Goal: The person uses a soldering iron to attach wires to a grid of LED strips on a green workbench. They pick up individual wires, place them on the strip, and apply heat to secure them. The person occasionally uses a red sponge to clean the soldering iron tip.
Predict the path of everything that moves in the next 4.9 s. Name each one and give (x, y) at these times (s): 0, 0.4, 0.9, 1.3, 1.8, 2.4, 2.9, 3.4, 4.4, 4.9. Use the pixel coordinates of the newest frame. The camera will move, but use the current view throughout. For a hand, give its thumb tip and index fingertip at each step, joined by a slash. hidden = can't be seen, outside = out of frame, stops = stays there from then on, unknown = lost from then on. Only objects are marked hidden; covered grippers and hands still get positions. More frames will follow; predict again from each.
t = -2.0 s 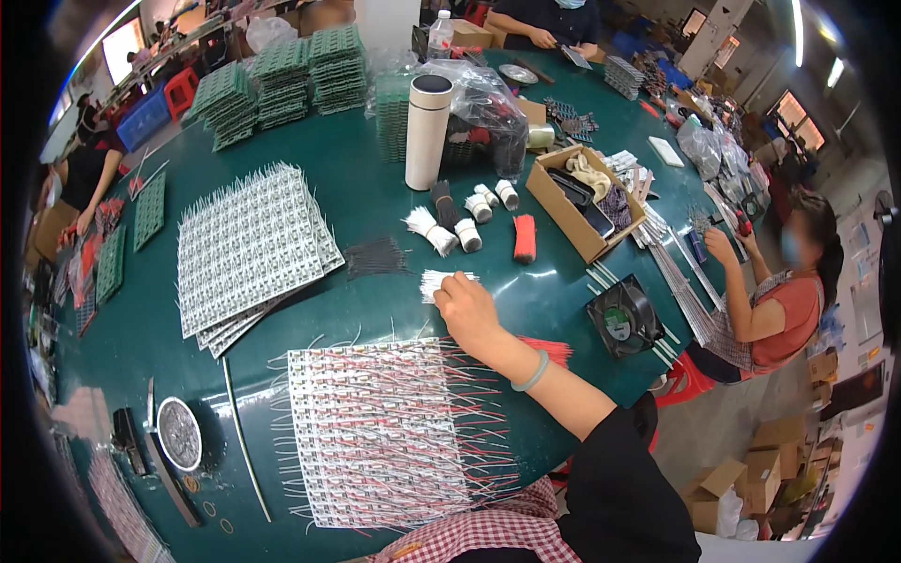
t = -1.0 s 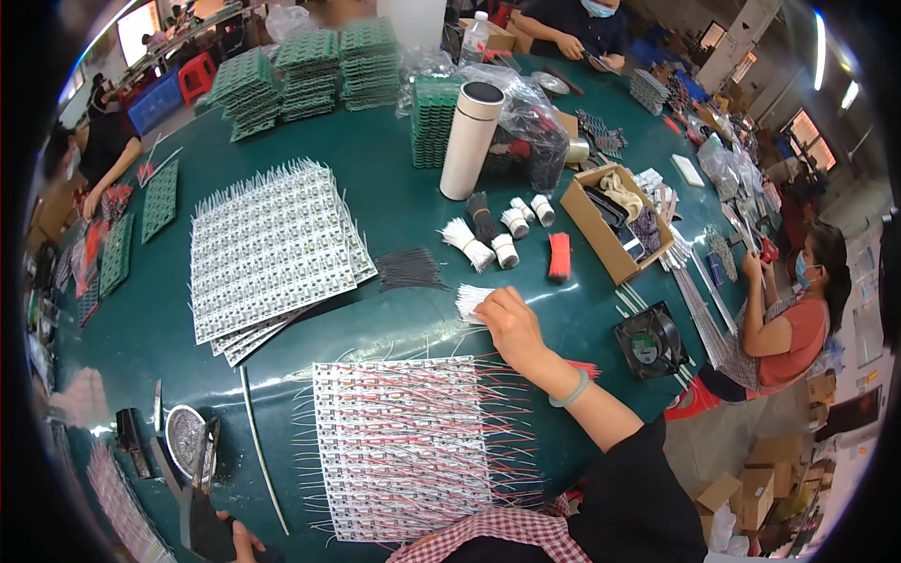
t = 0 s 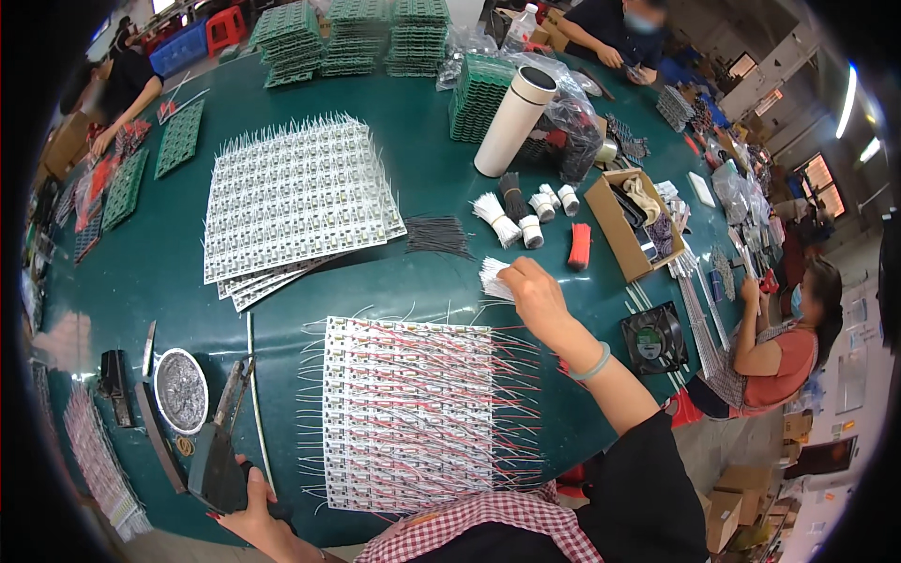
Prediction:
dark green soldering gun: (221, 450) (224, 444) (227, 453) (236, 447) (302, 419) (318, 404) (322, 404) (306, 419) (316, 423) (320, 422)
small bunch of white wires: (498, 277) (453, 287) (422, 305) (418, 302) (366, 321) (365, 325) (365, 325) (366, 325) (363, 342) (361, 342)
left hand: (250, 470)/(221, 455) (259, 466)/(226, 448) (260, 472)/(222, 453) (277, 465)/(240, 444) (324, 445)/(295, 425) (338, 424)/(322, 416) (339, 424)/(325, 419) (328, 435)/(310, 426) (336, 441)/(319, 434) (337, 441)/(322, 433)
right hand: (519, 287)/(504, 278) (475, 290)/(467, 286) (449, 294)/(443, 290) (429, 292)/(420, 285) (384, 337)/(367, 323) (384, 343)/(366, 326) (383, 344)/(366, 327) (383, 343)/(366, 326) (382, 359)/(363, 341) (381, 359)/(364, 342)

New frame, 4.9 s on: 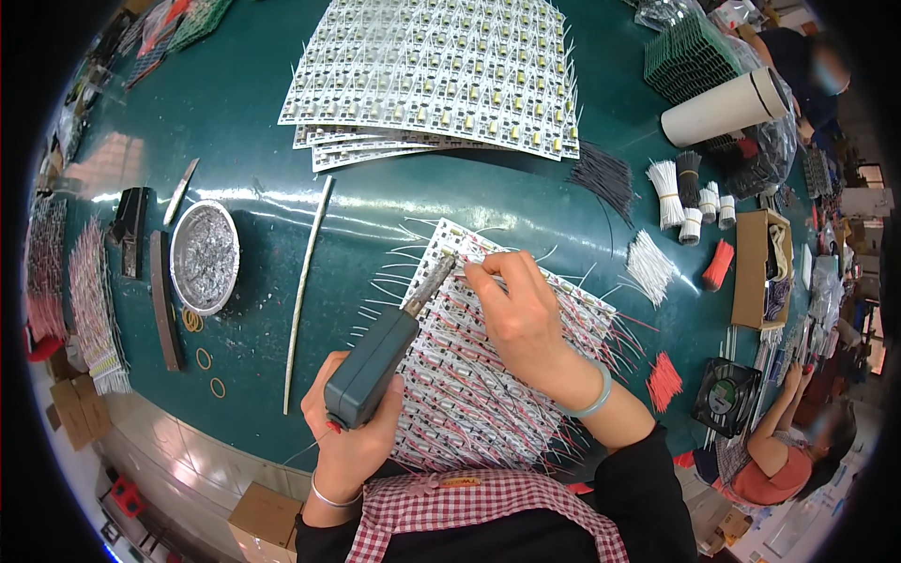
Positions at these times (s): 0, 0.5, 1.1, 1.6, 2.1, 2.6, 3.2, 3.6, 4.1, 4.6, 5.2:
dark green soldering gun: (381, 350) (370, 354) (358, 364) (367, 370) (376, 368) (361, 371) (354, 374) (366, 370) (376, 365) (379, 364) (186, 387)
small bunch of white wires: (469, 263) (469, 263) (478, 276) (460, 281) (460, 280) (460, 278) (511, 317) (463, 285) (460, 281) stops
left hand: (394, 380)/(379, 366) (390, 383)/(375, 371) (378, 393)/(359, 374) (380, 398)/(365, 383) (386, 394)/(373, 381) (377, 399)/(363, 385) (373, 403)/(356, 387) (381, 400)/(366, 385) (386, 394)/(374, 380) (386, 392)/(373, 382) (225, 396)/(195, 378)
right hand: (485, 294)/(475, 268) (483, 293)/(474, 267) (490, 304)/(484, 279) (476, 310)/(464, 287) (477, 310)/(465, 285) (477, 310)/(464, 284) (532, 347)/(518, 319) (481, 312)/(470, 289) (476, 308)/(464, 287) stops

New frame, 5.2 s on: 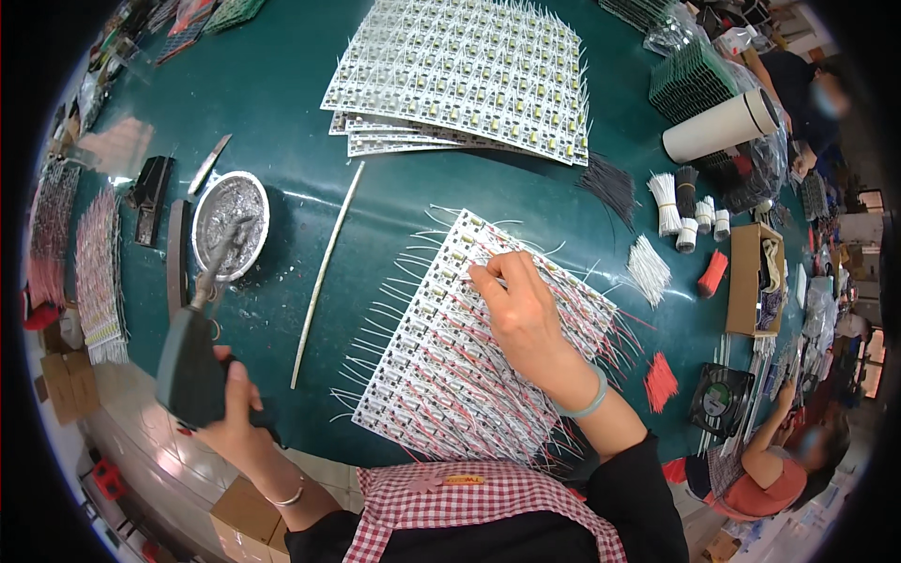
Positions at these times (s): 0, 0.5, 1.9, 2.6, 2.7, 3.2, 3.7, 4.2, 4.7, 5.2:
dark green soldering gun: (194, 349) (364, 363) (369, 363) (356, 369) (358, 373) (371, 377) (375, 376) (355, 381) (350, 383) (355, 392)
small bunch of white wires: (473, 266) (467, 283) (468, 283) (460, 300) (459, 298) (459, 301) (460, 300) (460, 300) (494, 358) (449, 317)
left hand: (234, 362)/(204, 342) (378, 392)/(361, 372) (382, 392)/(369, 376) (376, 399)/(356, 380) (376, 401)/(359, 384) (382, 404)/(369, 390) (383, 403)/(372, 393) (374, 408)/(357, 390) (370, 410)/(347, 392) (368, 418)/(354, 402)
right hand: (491, 297)/(479, 270) (483, 312)/(472, 286) (482, 309)/(474, 289) (474, 327)/(464, 306) (473, 324)/(463, 305) (472, 323)/(462, 304) (471, 320)/(463, 303) (472, 321)/(464, 304) (516, 385)/(501, 363) (461, 335)/(452, 323)

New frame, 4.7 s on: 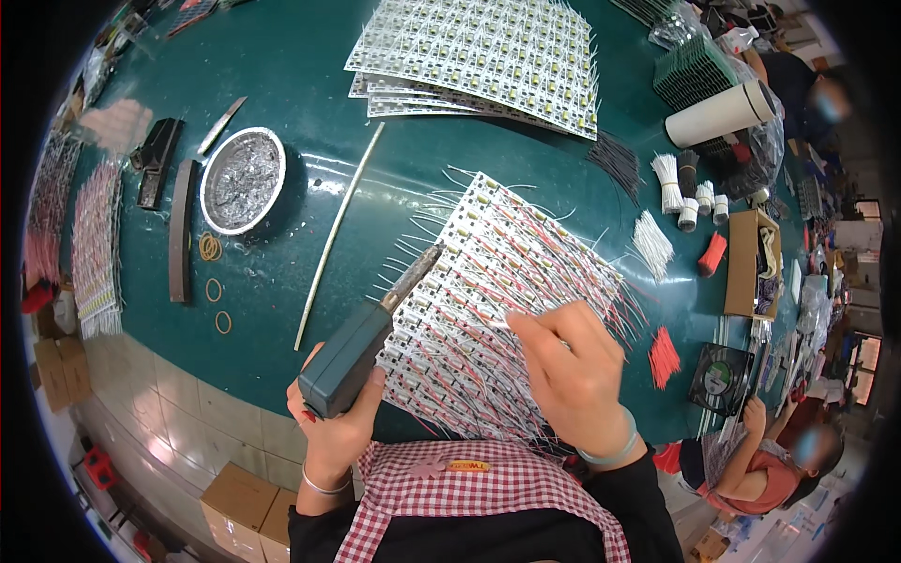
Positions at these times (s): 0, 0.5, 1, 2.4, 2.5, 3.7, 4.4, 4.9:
dark green soldering gun: (359, 342) (363, 353) (372, 351) (350, 364) (349, 365) (343, 363) (332, 371) (350, 378)
small bunch of white wires: (510, 314) (462, 278) (462, 277) (453, 293) (452, 292) (454, 290) (445, 309) (445, 310)
left hand: (379, 372)/(356, 352) (376, 381)/(362, 363) (381, 379)/(371, 364) (367, 391)/(349, 376) (366, 390)/(349, 376) (366, 394)/(350, 376) (353, 400)/(336, 378) (362, 405)/(348, 392)
right hand: (531, 344)/(518, 317) (473, 297)/(465, 283) (474, 298)/(468, 283) (466, 321)/(458, 302) (466, 319)/(458, 301) (465, 314)/(459, 297) (458, 327)/(449, 319) (461, 330)/(448, 320)

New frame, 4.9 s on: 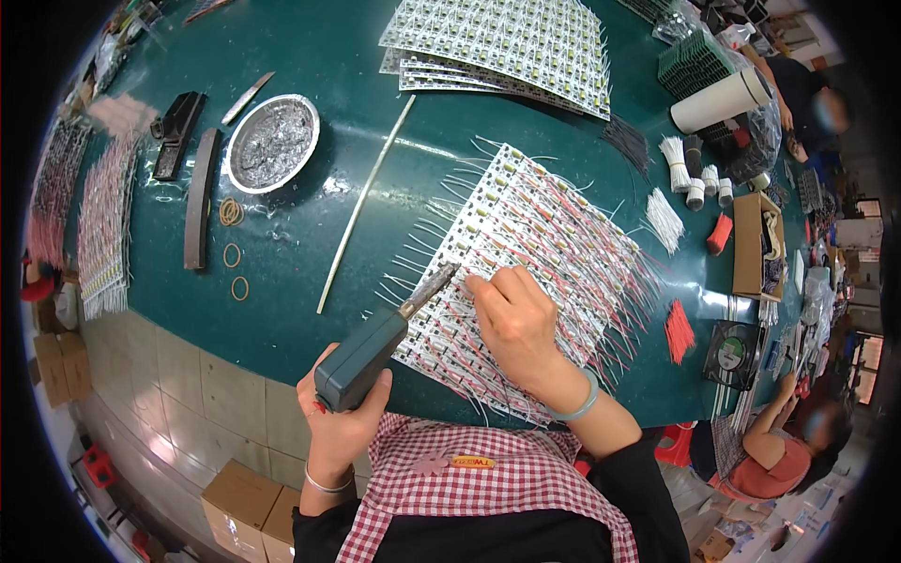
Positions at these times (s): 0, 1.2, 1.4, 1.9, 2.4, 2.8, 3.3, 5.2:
dark green soldering gun: (373, 345) (374, 346) (378, 347) (166, 390) (270, 316) (322, 321) (344, 366) (359, 368)
small bunch of white wires: (470, 276) (468, 275) (469, 275) (470, 275) (508, 298) (456, 297) (465, 293) (460, 291)
left hand: (385, 373)/(371, 359) (383, 373)/(371, 358) (387, 372)/(374, 359) (217, 353)/(183, 333) (312, 344)/(283, 315) (355, 358)/(326, 323) (369, 392)/(350, 371) (381, 398)/(356, 380)
right hand: (486, 297)/(474, 284) (485, 295)/(475, 282) (485, 294)/(475, 281) (484, 295)/(472, 280) (524, 315)/(514, 304) (473, 311)/(465, 305) (476, 307)/(470, 302) (474, 306)/(464, 294)

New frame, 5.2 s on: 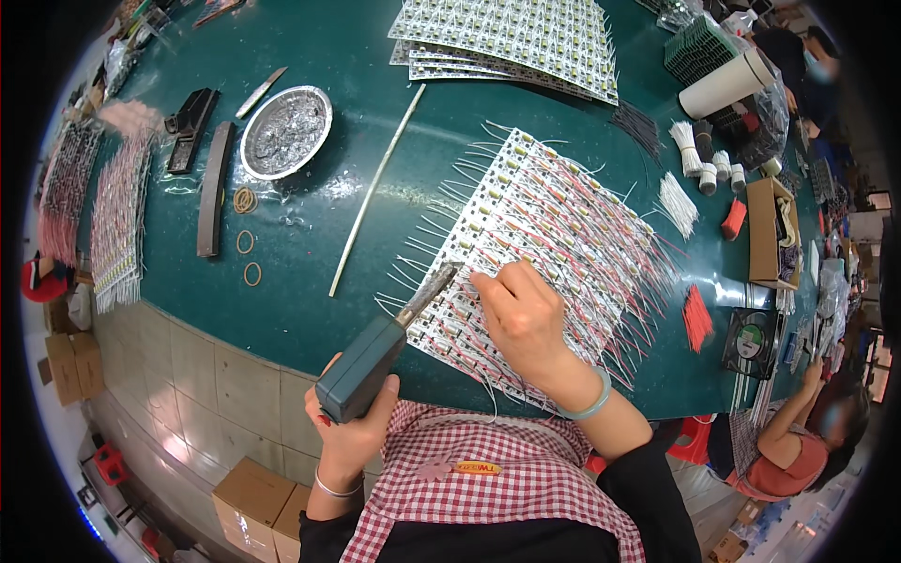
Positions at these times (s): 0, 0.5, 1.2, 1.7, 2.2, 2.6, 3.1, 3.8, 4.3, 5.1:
dark green soldering gun: (372, 353) (359, 354) (345, 360) (359, 366) (367, 366) (372, 364) (359, 370) (374, 365) (163, 292) (372, 362)
small bunch of white wires: (474, 274) (508, 297) (466, 296) (463, 289) stops
left hand: (393, 384)/(369, 365) (384, 382)/(363, 362) (372, 384)/(352, 367) (383, 394)/(360, 371) (387, 393)/(366, 375) (387, 390)/(373, 376) (378, 395)/(363, 377) (384, 392)/(366, 376) (208, 303)/(183, 284) (387, 389)/(372, 376)
right hand: (488, 290)/(478, 278) (525, 314)/(516, 306) (480, 318)/(473, 306) (477, 305)/(468, 297) stops

